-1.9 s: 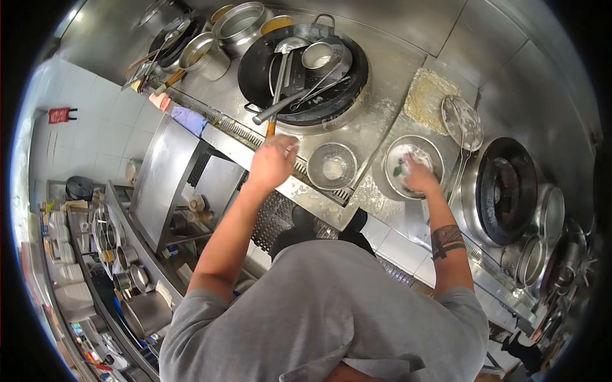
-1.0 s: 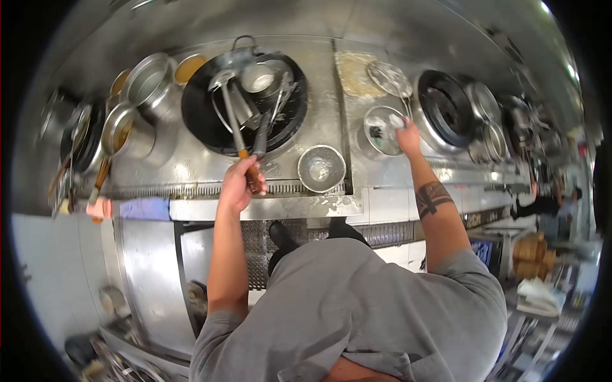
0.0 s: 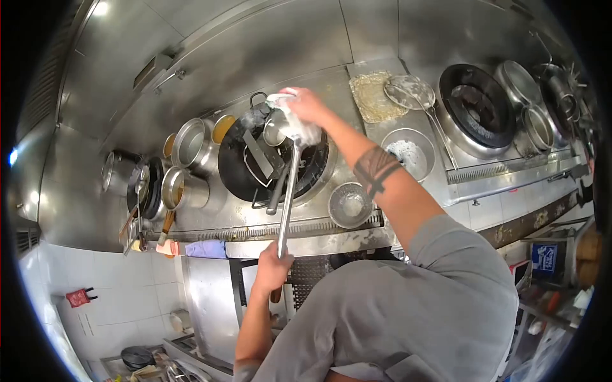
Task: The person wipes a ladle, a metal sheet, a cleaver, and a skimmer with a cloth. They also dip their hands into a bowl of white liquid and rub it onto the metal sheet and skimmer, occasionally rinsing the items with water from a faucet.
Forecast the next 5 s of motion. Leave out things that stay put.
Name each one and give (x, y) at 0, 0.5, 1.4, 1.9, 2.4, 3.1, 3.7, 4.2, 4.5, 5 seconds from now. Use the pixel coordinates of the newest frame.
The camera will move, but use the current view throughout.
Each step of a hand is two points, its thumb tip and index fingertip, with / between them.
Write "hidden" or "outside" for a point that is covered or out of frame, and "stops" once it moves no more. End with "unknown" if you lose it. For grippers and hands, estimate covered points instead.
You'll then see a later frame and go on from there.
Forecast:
long steel ladle with wooden grip: (290, 193) (296, 183) (270, 157) (316, 161) (296, 175) (333, 185) (345, 163) (332, 148) (330, 127) (326, 83)
soapy green scouring cloth: (290, 110) (311, 117) (315, 132) (340, 116) (337, 122) (342, 145) (372, 98) (347, 114) (347, 105) (346, 120)
left hand: (292, 254)/(287, 253) (271, 235)/(270, 230) (235, 173)/(235, 172) (299, 198)/(294, 194) (254, 202)/(255, 198) (330, 204)/(334, 215) (329, 220)/(324, 223) (336, 168)/(331, 167) (343, 177)/(341, 181) (305, 97)/(317, 98)
right hand: (283, 94)/(285, 82) (310, 120)/(319, 107) (319, 130)/(316, 130) (338, 118)/(335, 114) (347, 125)/(341, 118) (337, 144)/(334, 142) (368, 88)/(360, 92) (342, 120)/(338, 114) (342, 105)/(336, 104) (343, 130)/(340, 125)

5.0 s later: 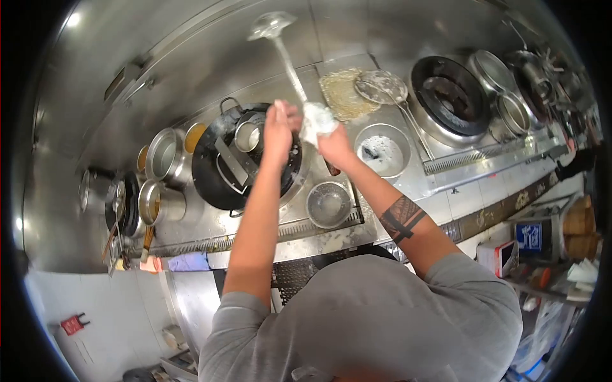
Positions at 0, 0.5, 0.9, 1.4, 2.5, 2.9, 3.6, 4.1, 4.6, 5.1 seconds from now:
long steel ladle with wooden grip: (296, 84) (364, 81) (407, 107) (412, 110) (399, 101) stops
soapy green scouring cloth: (318, 120) (392, 127) (434, 142) (434, 146) (364, 85) (346, 95) (368, 121) (354, 140) (356, 153) (357, 164)
crinkled metal foil sheet: (345, 94) (345, 94) (346, 95) (345, 94) (341, 142) (364, 161) (379, 151) (374, 148) (364, 146) (364, 145)
steel bowl of soapy water: (382, 152) (382, 152) (382, 152) (382, 152) (345, 92) stops
left hand: (276, 99)/(287, 100) (335, 50)/(350, 60) (339, 111)/(333, 116) (335, 101)/(334, 99) (332, 151)/(331, 138) (341, 174)/(334, 173) (359, 153)/(350, 140) (347, 153)/(346, 153) (343, 152)/(340, 159) (345, 153)/(345, 161)
right hand: (316, 131)/(313, 126) (391, 130)/(384, 136) (432, 140)/(428, 147) (433, 146)/(434, 149) (357, 88)/(365, 79) (351, 104)/(353, 96) (365, 125)/(366, 109) (360, 157)/(359, 146) (357, 159)/(355, 148) (355, 171)/(351, 157)

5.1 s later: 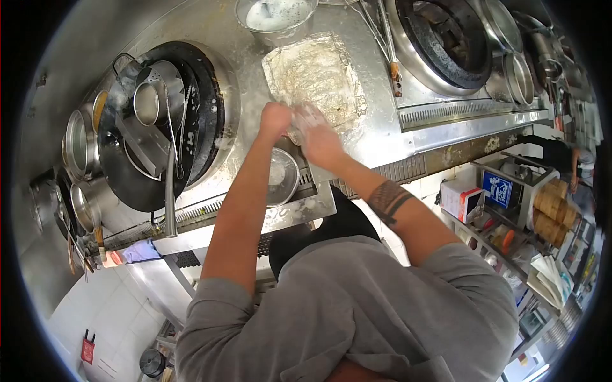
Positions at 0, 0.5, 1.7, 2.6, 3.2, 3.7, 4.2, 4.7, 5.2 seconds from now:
soapy green scouring cloth: (304, 120) (330, 125) hidden (340, 57) (333, 108) (323, 92) (301, 92) (335, 119) (368, 81)
crinkled metal foil sheet: (316, 86) (320, 88) (324, 102) (327, 88) (352, 83) (336, 77) (335, 78) (342, 75) (341, 75)
left hand: (287, 101)/(288, 110) (288, 105)/(287, 109) (317, 126)/(286, 102) (289, 102)/(288, 105) (309, 100)/(308, 80) (311, 108)/(289, 76) (297, 93)/(282, 71) (300, 81)/(296, 64) (304, 82)/(301, 67)
right hand: (303, 130)/(296, 110) (331, 129)/(317, 119) (261, 2)/outside (334, 65)/(336, 48) (327, 126)/(323, 109) (323, 100)/(312, 81) (306, 97)/(291, 81) (340, 126)/(323, 117) (369, 87)/(364, 71)

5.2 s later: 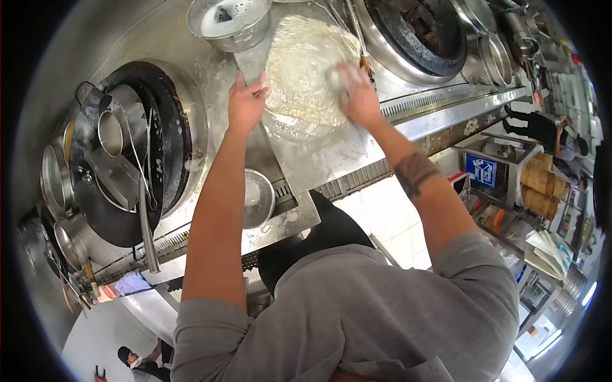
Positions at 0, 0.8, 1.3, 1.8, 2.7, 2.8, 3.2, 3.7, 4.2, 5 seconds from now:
soapy green scouring cloth: (339, 79) (320, 73) (304, 73) (309, 70) (260, 101) (266, 91) (276, 66) (288, 53) (214, 21) (135, 132)
crinkled metal foil sheet: (310, 76) (291, 113) (293, 110) (285, 112) (292, 83) (293, 83) (298, 81) (295, 79) (306, 80) (306, 80)
steel tongs: (142, 153) (142, 153) (142, 153) (142, 153) (142, 153) (142, 153) (142, 153) (142, 153) (133, 154) (134, 189)
left hand: (270, 89)/(265, 73) (297, 101)/(284, 80) (298, 103)/(286, 82) (291, 104)/(277, 87) (322, 146)/(319, 125) (322, 146)/(320, 126) (323, 143)/(323, 121) (326, 125)/(325, 109) (138, 172)/(127, 170) (153, 221)/(141, 208)
right hand: (341, 86)/(334, 69) (324, 80)/(319, 69) (299, 84)/(291, 74) (307, 74)/(295, 67) (265, 90)/(253, 82) (273, 94)/(258, 89) (276, 77)/(260, 73) (285, 50)/(275, 42) (223, 22)/(219, 19) (129, 125)/(136, 111)

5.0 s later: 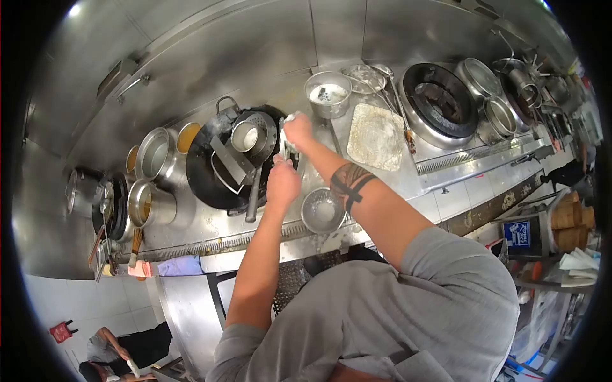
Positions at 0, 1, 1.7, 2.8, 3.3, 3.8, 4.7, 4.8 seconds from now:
soapy green scouring cloth: (288, 126) (280, 143) (275, 157) (262, 199) (325, 175) (386, 110) (331, 90) (329, 93)
steel tongs: (283, 146) (265, 183) (274, 150) (236, 178) (321, 164) (380, 103) (375, 94) (375, 94)
left hand: (291, 161)/(281, 158) (251, 179)/(257, 202) (255, 163)/(265, 183) (204, 144)/(214, 148) (281, 114)/(290, 116) (299, 157)/(297, 157) (247, 164)/(235, 162) (238, 164)/(224, 164)
right hand: (289, 120)/(290, 117) (280, 128)/(270, 126) (269, 144)/(263, 140) (248, 192)/(251, 195) (313, 167)/(310, 166) (382, 109)/(387, 99) (334, 93)/(335, 92) (333, 95)/(334, 92)

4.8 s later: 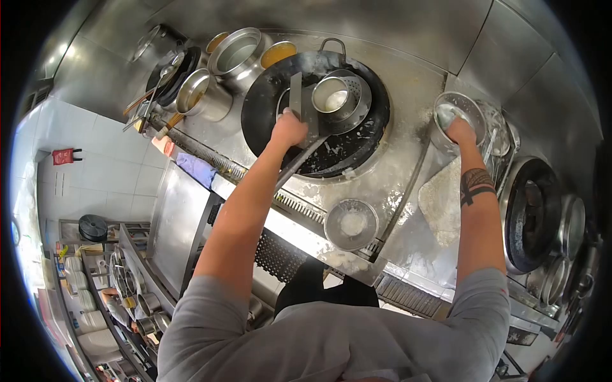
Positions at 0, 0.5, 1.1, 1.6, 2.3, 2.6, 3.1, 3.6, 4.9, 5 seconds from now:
soapy green scouring cloth: (449, 117) (458, 90) (280, 70) (327, 101) (357, 101) (363, 131) (372, 184) (423, 169) (317, 177) (336, 143)
cleaver-like steel plate with wire handle: (299, 103) (276, 97) (281, 100) (303, 101) (318, 137) (284, 114) (342, 167) (375, 164) (313, 130) (320, 134)
left hand: (302, 121)/(289, 111) (263, 110)/(261, 108) (258, 119)/(262, 115) (243, 109)/(237, 108) (284, 143)/(292, 164) (286, 121)/(308, 135) (317, 173)/(320, 169) (384, 181)/(386, 181) (274, 103)/(301, 123) (290, 118)/(309, 145)
right hand: (452, 123)/(454, 120) (454, 97)/(464, 88) (279, 79)/(288, 67) (307, 103)/(316, 93) (333, 92)/(342, 95) (299, 133)/(307, 124) (368, 151)/(363, 146) (400, 161)/(418, 159) (303, 166)/(329, 154) (313, 131)/(340, 124)

